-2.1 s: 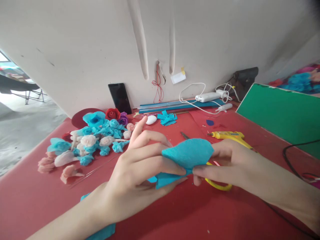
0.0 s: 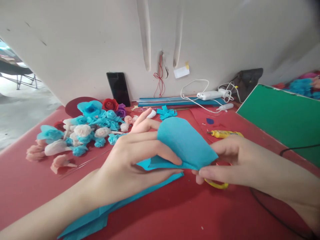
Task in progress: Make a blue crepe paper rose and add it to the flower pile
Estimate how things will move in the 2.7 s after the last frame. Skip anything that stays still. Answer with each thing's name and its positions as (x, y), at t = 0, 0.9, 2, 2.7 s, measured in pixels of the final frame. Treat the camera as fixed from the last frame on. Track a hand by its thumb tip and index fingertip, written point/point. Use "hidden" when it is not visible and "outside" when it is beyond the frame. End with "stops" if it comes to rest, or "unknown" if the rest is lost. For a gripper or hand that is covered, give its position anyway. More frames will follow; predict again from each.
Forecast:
rounded blue crepe paper petal: (184, 147) (174, 148) (191, 154) (186, 144)
left hand: (174, 162)/(175, 166) (175, 162)/(175, 164) (177, 169)/(181, 172) (178, 164)/(177, 161)
right hand: (194, 175)/(199, 186) (197, 166)/(204, 179) (196, 169)/(204, 178) (194, 168)/(196, 171)

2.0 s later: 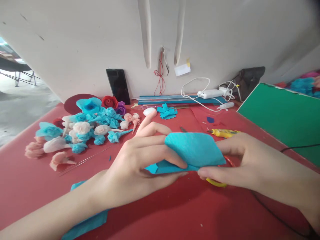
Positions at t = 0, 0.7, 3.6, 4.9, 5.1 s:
rounded blue crepe paper petal: (191, 153) (186, 142) (184, 138) (168, 125) (160, 117)
left hand: (177, 167)/(181, 171) (178, 162)/(177, 159) (182, 157)/(175, 156) (172, 142)/(165, 140) (164, 134)/(157, 132)
right hand: (196, 168)/(204, 176) (194, 167)/(196, 169) (197, 159)/(207, 167) unknown

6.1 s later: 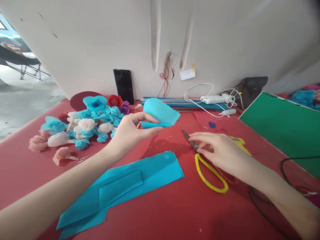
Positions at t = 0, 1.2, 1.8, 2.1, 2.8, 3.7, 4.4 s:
rounded blue crepe paper petal: (162, 116) (190, 142) (191, 146) stops
right hand: (196, 148)/(190, 148) (195, 174)/(198, 177) (196, 162)/(197, 171) (203, 159)/(199, 171) (201, 159)/(197, 166) (198, 163)/(200, 171) (200, 161)/(198, 168)

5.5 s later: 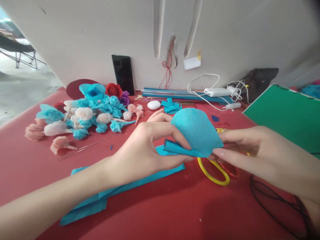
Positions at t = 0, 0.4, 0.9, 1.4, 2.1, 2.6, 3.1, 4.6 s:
rounded blue crepe paper petal: (195, 135) (192, 134) (193, 134) (196, 140) (191, 141) (188, 140) (188, 139) (192, 138)
left hand: (189, 158)/(187, 154) (187, 156)/(184, 152) (188, 157)/(185, 153) (188, 157)/(186, 155) (187, 154)/(188, 152) (189, 152)/(188, 151) (187, 150)/(185, 148) (190, 150)/(190, 150)
right hand: (209, 152)/(204, 156) (215, 134)/(215, 144) (200, 162)/(193, 149) (196, 159)/(195, 170) (201, 155)/(186, 159) (202, 152)/(191, 157) (198, 154)/(192, 160) (203, 152)/(200, 164)

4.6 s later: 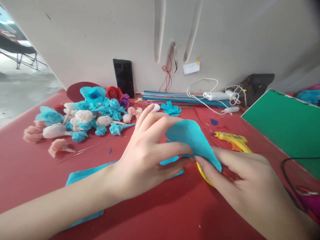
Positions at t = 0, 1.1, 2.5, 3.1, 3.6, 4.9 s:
rounded blue crepe paper petal: (191, 142) (195, 147) (194, 147) (196, 147) (194, 148) (190, 138)
left hand: (190, 154)/(190, 154) (186, 157)/(193, 163) (194, 164)/(189, 160) (192, 163)/(190, 162) (193, 165)/(191, 162) (198, 166)/(179, 121)
right hand: (203, 157)/(200, 169) (204, 165)/(213, 187) (195, 166)/(195, 175) (203, 166)/(191, 175) (201, 166)/(201, 182) (199, 156)/(199, 171)

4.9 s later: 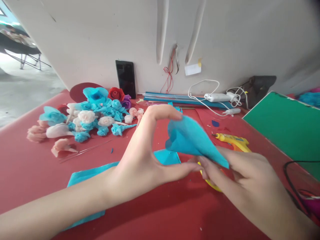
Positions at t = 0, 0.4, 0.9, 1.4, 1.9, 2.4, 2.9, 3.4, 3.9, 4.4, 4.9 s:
rounded blue crepe paper petal: (193, 140) (194, 137) (194, 135) (186, 131) (182, 138) (181, 145) (180, 146) (178, 147) (179, 141) (185, 145) (181, 153)
left hand: (200, 168)/(182, 123) (207, 165)/(198, 177) (200, 164)/(210, 178) (197, 152)/(194, 164) (199, 160)/(197, 154) (207, 178)/(207, 181) (203, 167)/(207, 174) (199, 165)/(199, 179) (202, 154)/(200, 159) (209, 166)/(207, 155) (207, 169)/(211, 164)
right hand: (201, 158)/(201, 173) (193, 156)/(188, 170) (194, 160)/(188, 190) (191, 162)/(183, 180) (184, 177)/(183, 182) (190, 167)/(192, 194) (192, 167)/(194, 193) (192, 169)/(192, 189) (196, 159)/(193, 179) (207, 162)/(219, 188) (203, 167)/(213, 193)

